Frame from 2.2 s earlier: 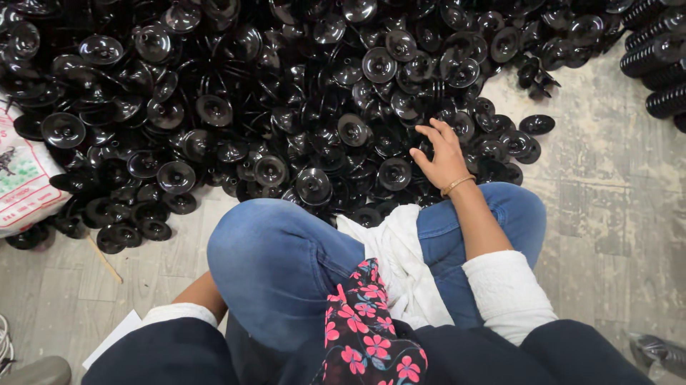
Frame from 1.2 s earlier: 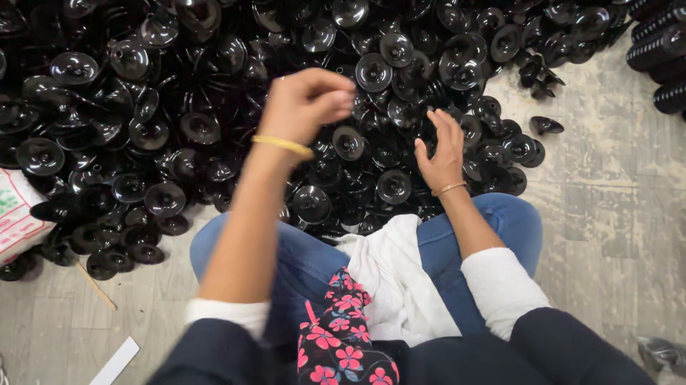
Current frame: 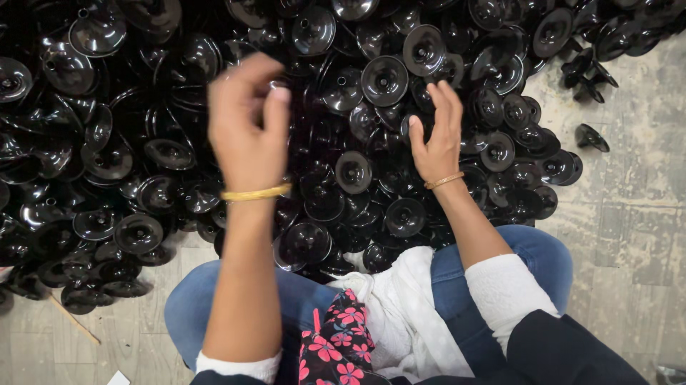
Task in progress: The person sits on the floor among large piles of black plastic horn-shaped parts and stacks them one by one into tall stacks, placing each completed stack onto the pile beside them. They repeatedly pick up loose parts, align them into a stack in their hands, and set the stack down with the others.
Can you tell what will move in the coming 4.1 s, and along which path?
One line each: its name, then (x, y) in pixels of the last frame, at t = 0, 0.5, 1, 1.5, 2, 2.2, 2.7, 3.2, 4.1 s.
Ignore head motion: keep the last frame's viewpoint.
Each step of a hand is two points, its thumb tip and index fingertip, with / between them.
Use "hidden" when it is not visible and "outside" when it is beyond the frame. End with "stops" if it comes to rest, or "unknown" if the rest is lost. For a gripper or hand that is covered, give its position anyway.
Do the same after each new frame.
stack of black plastic horn parts: hidden hidden (417, 120) (400, 128) (396, 130) (403, 121) (392, 116) (413, 115) (380, 127)
black plastic horn part: hidden hidden hidden hidden (336, 112) (358, 112) hidden hidden hidden
left hand: (282, 93)/(272, 69) (319, 102)/(312, 81) (342, 110)/(342, 66) (339, 121)/(325, 69) (350, 125)/(340, 103) (354, 109)/(352, 101) (367, 108)/(367, 104) (246, 107)/(223, 81) (377, 146)/(380, 101)
right hand: (414, 118)/(432, 85) (405, 114)/(404, 106) (438, 103)/(435, 97) (405, 121)/(406, 102) (388, 130)/(393, 109) (390, 129)/(406, 92) (389, 148)/(408, 91) (387, 146)/(407, 84) (372, 162)/(389, 99)

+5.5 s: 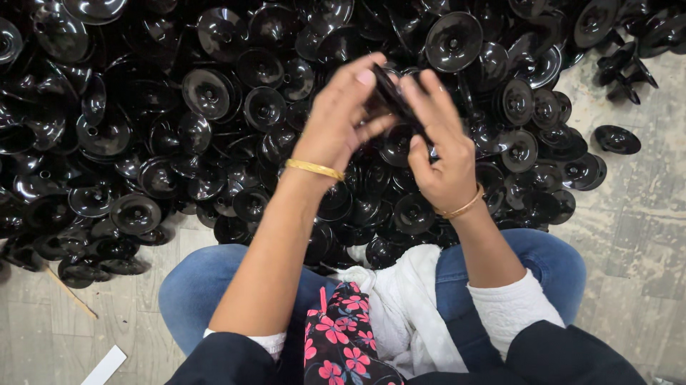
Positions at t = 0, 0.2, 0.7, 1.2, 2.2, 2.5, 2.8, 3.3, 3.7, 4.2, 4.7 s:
stack of black plastic horn parts: (397, 101) (330, 68) (397, 124) (384, 107) (386, 120) (380, 113) (383, 114) (364, 98) (373, 111) (386, 124) (370, 116)
left hand: (359, 74)/(378, 59) (297, 49)/(330, 32) (398, 105)/(410, 86) (380, 84)/(388, 77) (397, 101)/(393, 87) (383, 92)/(384, 83) (388, 95)/(390, 81) (366, 73)/(368, 62) (369, 73)/(381, 75) (391, 96)/(393, 93) (382, 83)/(381, 80)
right hand: (423, 140)/(414, 88) (397, 144)/(376, 110) (451, 108)/(461, 94) (403, 139)/(405, 107) (425, 121)/(429, 98) (405, 144)/(402, 102) (404, 142)/(404, 100) (445, 114)/(442, 87) (421, 114)/(443, 99) (411, 124)/(419, 117) (472, 106)/(481, 85)

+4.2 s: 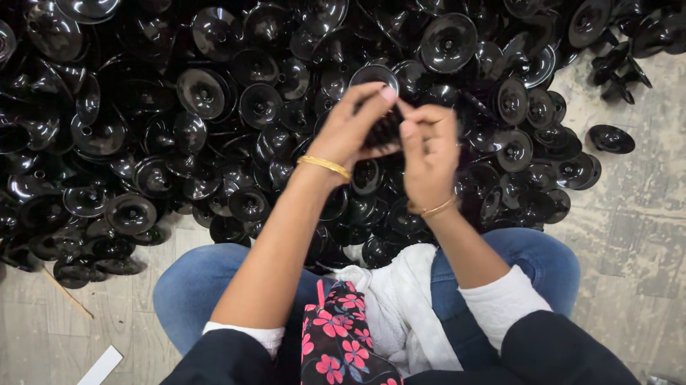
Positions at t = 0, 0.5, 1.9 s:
stack of black plastic horn parts: (382, 123) (365, 115) (390, 120)
black plastic horn part: hidden (469, 114) (447, 111)
left hand: (387, 95)/(389, 92) (377, 82)/(377, 80) (399, 101)/(400, 85)
right hand: (407, 123)/(415, 116) (468, 105)/(477, 84) (431, 143)/(469, 81)

